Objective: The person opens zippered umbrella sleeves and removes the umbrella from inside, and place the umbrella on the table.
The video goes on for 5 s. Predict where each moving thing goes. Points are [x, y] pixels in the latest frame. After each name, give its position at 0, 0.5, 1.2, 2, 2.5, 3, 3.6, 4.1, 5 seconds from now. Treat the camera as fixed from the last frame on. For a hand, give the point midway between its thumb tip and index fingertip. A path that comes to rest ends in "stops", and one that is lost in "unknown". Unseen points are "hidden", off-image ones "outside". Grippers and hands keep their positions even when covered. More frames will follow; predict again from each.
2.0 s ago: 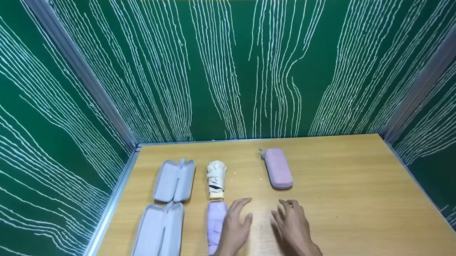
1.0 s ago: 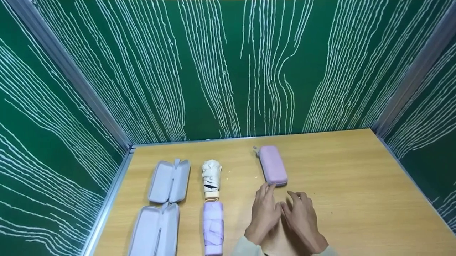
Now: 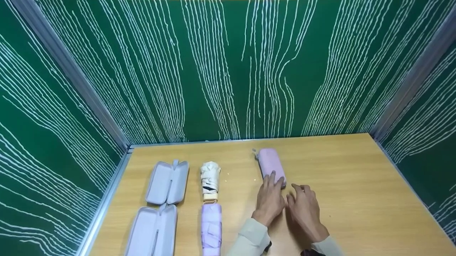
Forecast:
pink zippered umbrella case: [271, 168] [271, 168] [269, 171] [268, 173] [268, 174] [268, 175] [268, 176] stops
left hand: [290, 184] [292, 185] [287, 185] [286, 184] [285, 185] [284, 186] [281, 188] [281, 186] [281, 190]
right hand: [300, 188] [301, 186] [302, 181] [300, 178] [300, 176] [299, 176] [299, 175] [300, 173] [299, 168]

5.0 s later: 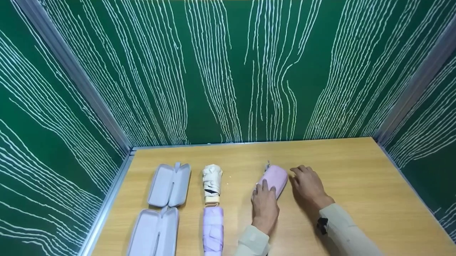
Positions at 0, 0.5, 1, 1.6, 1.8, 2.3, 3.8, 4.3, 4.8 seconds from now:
pink zippered umbrella case: [271, 183] [271, 186] [271, 187] [272, 189] [274, 191] [275, 193] stops
right hand: [301, 172] [301, 172] [300, 172] [299, 172] [299, 172] [297, 176] [293, 178] [296, 177] [297, 178]

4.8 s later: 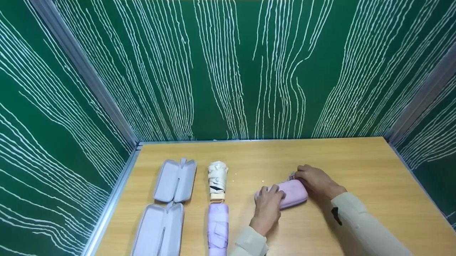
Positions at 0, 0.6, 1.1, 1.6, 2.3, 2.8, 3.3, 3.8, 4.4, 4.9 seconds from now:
right hand: [304, 177] [313, 181] [318, 186] [320, 188] [320, 190] [320, 190] [320, 192] [316, 191] stops

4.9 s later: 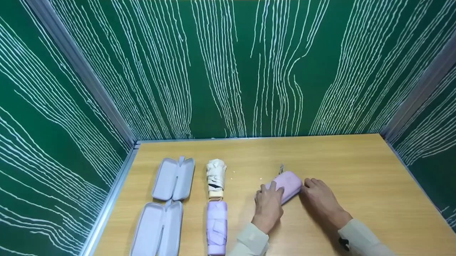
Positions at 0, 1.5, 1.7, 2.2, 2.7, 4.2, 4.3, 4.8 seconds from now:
right hand: [314, 187] [307, 189] [307, 190] [307, 190] [305, 193] [302, 200] [302, 201] [303, 205]

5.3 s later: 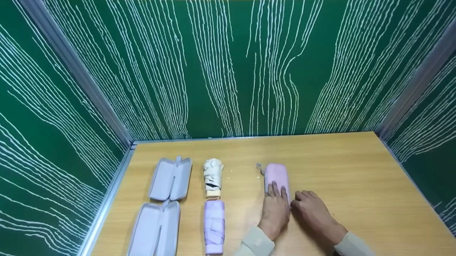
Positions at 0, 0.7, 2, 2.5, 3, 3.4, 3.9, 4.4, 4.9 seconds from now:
right hand: [304, 202] [305, 203] [311, 205] [310, 206] [309, 205] [310, 207] [313, 208] stops

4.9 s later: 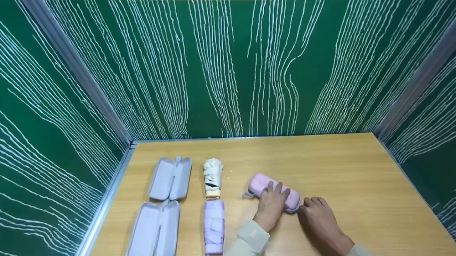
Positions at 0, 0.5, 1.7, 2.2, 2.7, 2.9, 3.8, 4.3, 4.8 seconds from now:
left hand: [297, 196] [296, 194] [295, 191] [295, 191] [289, 193] stops
right hand: [314, 209] [315, 208] [310, 205] [307, 205] [310, 208] [310, 208] [306, 208] [301, 207] [296, 206]

